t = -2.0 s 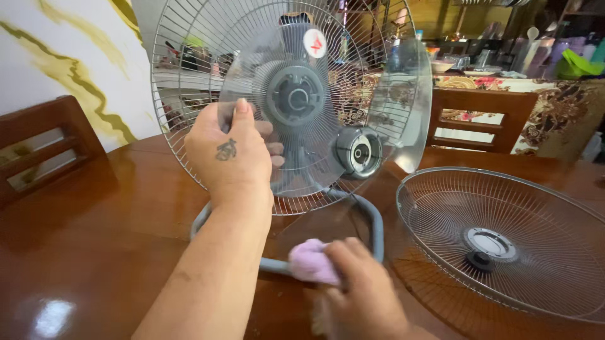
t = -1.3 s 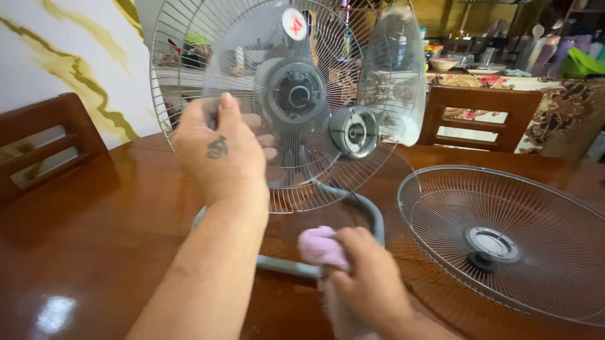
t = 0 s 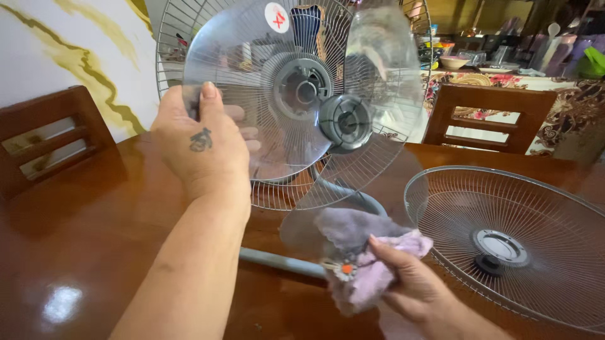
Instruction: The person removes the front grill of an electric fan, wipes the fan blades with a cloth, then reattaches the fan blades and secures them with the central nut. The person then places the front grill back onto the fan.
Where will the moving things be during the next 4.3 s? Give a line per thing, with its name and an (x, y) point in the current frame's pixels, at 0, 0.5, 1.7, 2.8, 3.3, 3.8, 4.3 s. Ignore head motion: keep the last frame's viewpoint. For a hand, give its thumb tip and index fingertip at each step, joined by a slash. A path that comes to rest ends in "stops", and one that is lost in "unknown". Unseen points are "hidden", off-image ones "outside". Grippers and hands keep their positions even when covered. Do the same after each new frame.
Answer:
clear plastic fan blade assembly: (345, 123) (349, 127) (343, 154) (355, 150) (354, 158) (347, 151) (334, 148)
lilac cleaning cloth: (369, 257) (411, 219) (397, 225) (391, 218) (382, 227) (378, 257) (375, 261)
left hand: (210, 86)/(220, 95) (214, 62)/(223, 78) (344, 176)/(328, 163) (352, 175)/(336, 164) (351, 182)/(331, 175) (344, 173)/(326, 164) (329, 169)/(314, 156)
right hand: (376, 239)/(368, 236) (400, 219)/(396, 206) (382, 225)/(383, 211) (373, 217)/(378, 206) (366, 223)/(369, 212) (364, 253)/(366, 236) (362, 257)/(362, 239)

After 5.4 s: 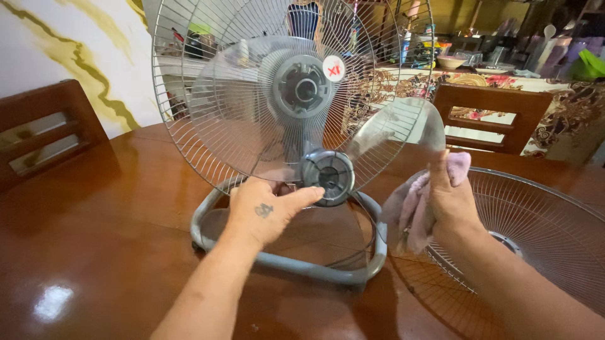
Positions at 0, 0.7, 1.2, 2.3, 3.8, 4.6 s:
clear plastic fan blade assembly: (328, 178) (325, 181) (321, 182) (333, 194) (314, 164) (323, 162)
lilac cleaning cloth: (420, 203) (408, 185) (411, 185) (396, 150) (430, 203) (433, 185)
left hand: (319, 195)/(309, 185) (315, 198)/(299, 192) (309, 196)/(291, 192) (321, 203)/(301, 200) (300, 172)/(284, 172) (312, 173)/(291, 177)
right hand: (443, 155)/(429, 168) (428, 144)/(416, 155) (457, 138)/(433, 153) (396, 109)/(398, 118) (460, 194)/(437, 194) (441, 160)/(435, 172)

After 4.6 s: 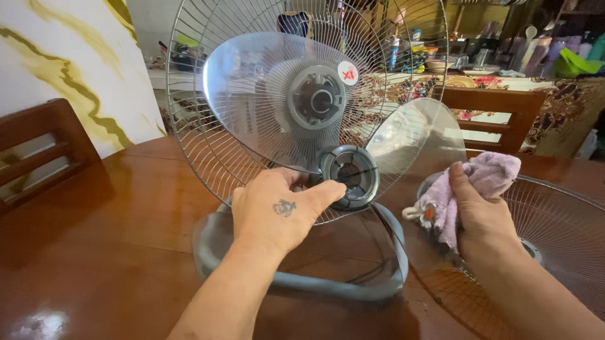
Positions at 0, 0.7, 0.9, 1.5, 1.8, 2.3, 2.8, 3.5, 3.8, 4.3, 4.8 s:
clear plastic fan blade assembly: (348, 177) (349, 183) (357, 179) (343, 171) (344, 165) (345, 177) (343, 183) (334, 178) (326, 159) (354, 156) (365, 132)
lilac cleaning cloth: (460, 194) (512, 163) (459, 139) (401, 246) (422, 264) (468, 211) (484, 172) (473, 267) (392, 312) stops
left hand: (339, 190)/(312, 194) (341, 197)/(317, 202) (348, 193)/(323, 194) (336, 184)/(308, 185) (338, 182)/(313, 185) (335, 193)/(312, 188) (333, 198)/(312, 193) (321, 195)/(302, 187) (313, 175)/(301, 165) (343, 176)/(324, 165) (357, 156)/(334, 138)
right hand: (463, 167)/(454, 179) (546, 129)/(576, 150) (444, 149)/(470, 130) (408, 270)/(399, 225) (448, 227)/(431, 226) (459, 193)/(454, 188) (470, 161)/(465, 138) (454, 243)/(467, 227) (406, 257)/(440, 227) (396, 209)/(417, 180) (345, 166)/(388, 92)

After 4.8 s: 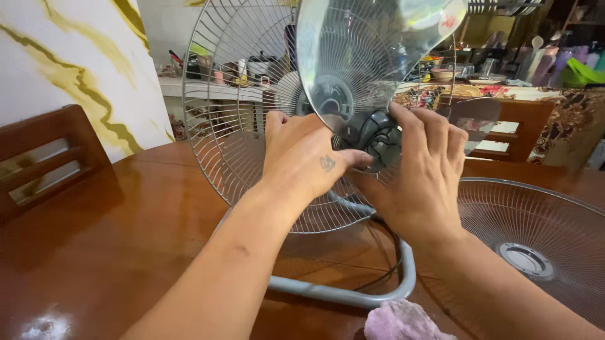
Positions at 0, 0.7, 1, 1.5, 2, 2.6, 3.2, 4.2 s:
clear plastic fan blade assembly: (375, 140) (362, 123) (364, 126) (357, 121) (350, 117) (336, 111) stops
left hand: (367, 162)/(345, 145) (353, 141)/(339, 120) (355, 144)/(342, 121) (346, 139)/(333, 112) (340, 134)/(328, 108) (311, 117)/(292, 109) (209, 57)/(184, 29) (194, 50)/(198, 50)
right hand: (355, 172)/(398, 102) (347, 152)/(374, 93) (346, 155)/(376, 96) (339, 150)/(367, 92) (335, 145)/(360, 92) (324, 139)/(348, 87) (318, 134)/(354, 92) (316, 131)/(360, 99)

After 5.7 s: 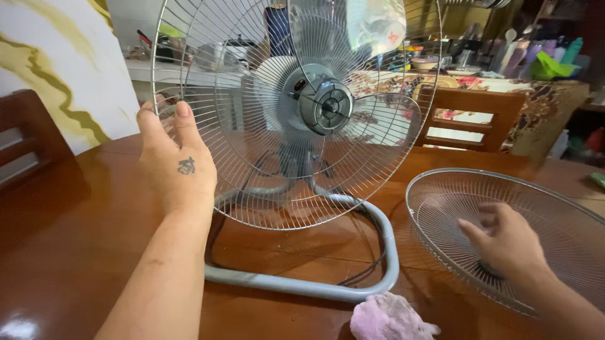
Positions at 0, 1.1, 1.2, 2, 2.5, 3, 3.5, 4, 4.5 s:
black central nut: (492, 268) (483, 265) (478, 266) (457, 199) (429, 164) (377, 141) (354, 114) (342, 116) (341, 110)
left hand: (182, 105)/(162, 99) (180, 150)/(172, 150) (180, 154)/(170, 152) (179, 177)/(156, 179) (218, 169)/(173, 160) (332, 147)/(319, 114) (324, 144)/(301, 99) (314, 111)/(292, 85) (317, 102)/(300, 89)
right hand: (460, 227)/(484, 213) (487, 270)/(489, 263) (483, 267)/(490, 261) (472, 201)/(457, 198) (443, 163)/(433, 158) (384, 141)/(386, 133) (347, 124)/(365, 112) (336, 124)/(357, 110) (333, 120)/(356, 109)

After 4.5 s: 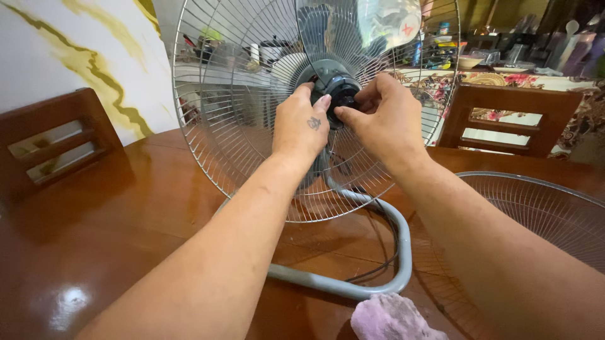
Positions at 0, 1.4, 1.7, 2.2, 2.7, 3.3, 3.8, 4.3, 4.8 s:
right hand: (340, 114)/(363, 103) (340, 106)/(363, 110) (351, 96)/(349, 122) (358, 92)/(360, 105) (341, 111)/(361, 96) (343, 114)/(350, 98) (344, 113)/(362, 94) (348, 106)/(366, 104) (351, 96)/(362, 105)

